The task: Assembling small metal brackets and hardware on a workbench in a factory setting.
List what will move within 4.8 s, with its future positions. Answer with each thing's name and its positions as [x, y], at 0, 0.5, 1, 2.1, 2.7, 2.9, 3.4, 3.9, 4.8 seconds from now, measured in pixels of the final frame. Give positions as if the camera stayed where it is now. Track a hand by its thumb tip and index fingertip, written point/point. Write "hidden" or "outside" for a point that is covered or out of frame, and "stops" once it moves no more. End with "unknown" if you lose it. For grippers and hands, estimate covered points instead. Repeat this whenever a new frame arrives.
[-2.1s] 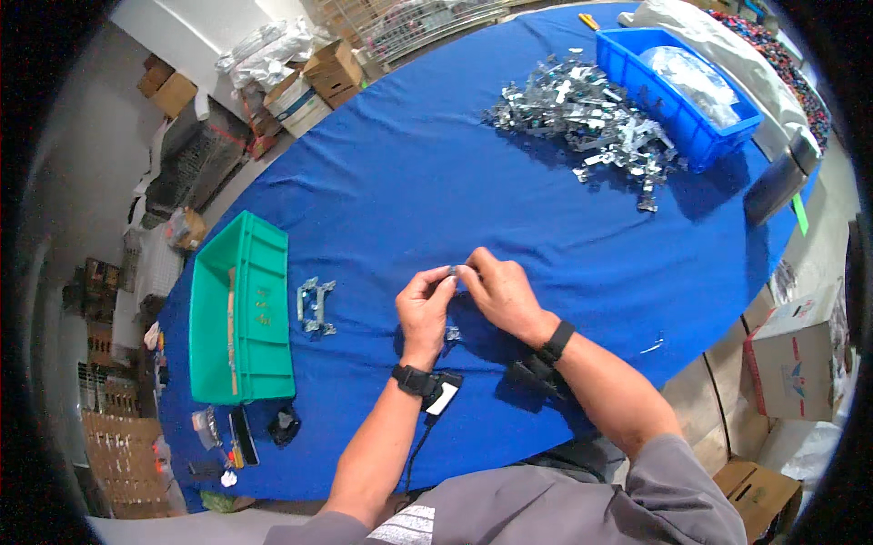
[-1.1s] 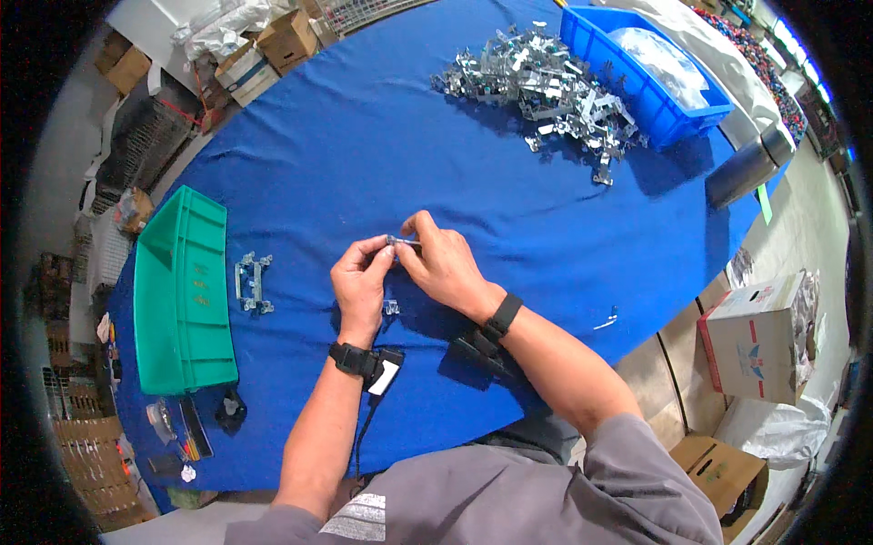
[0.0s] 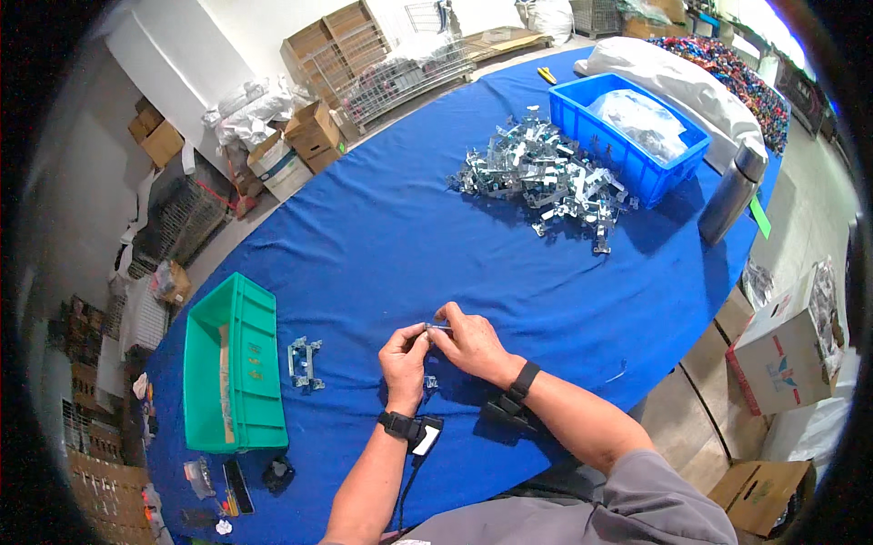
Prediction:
silver metal bracket: [428, 361] [430, 361] [430, 361] [426, 357] [425, 361] [423, 367] [429, 374] [420, 323] [413, 355]
long thin metal screw: [439, 327] [438, 327] [435, 325] [435, 320] [429, 326] [430, 322] [433, 313] [436, 304] [428, 321]
left hand: [426, 333]/[425, 324] [427, 333]/[426, 325] [427, 334]/[426, 326] [424, 331]/[421, 320] [432, 337]/[423, 328] [433, 340]/[429, 337] [424, 333]/[425, 332] [400, 326]/[404, 309] [413, 326]/[415, 324]
right hand: [434, 327]/[445, 323] [434, 326]/[446, 322] [436, 328]/[447, 323] [438, 322]/[450, 325] [432, 324]/[443, 329] [430, 327]/[437, 332] [429, 328]/[434, 346] [445, 300]/[449, 312] [436, 321]/[447, 322]

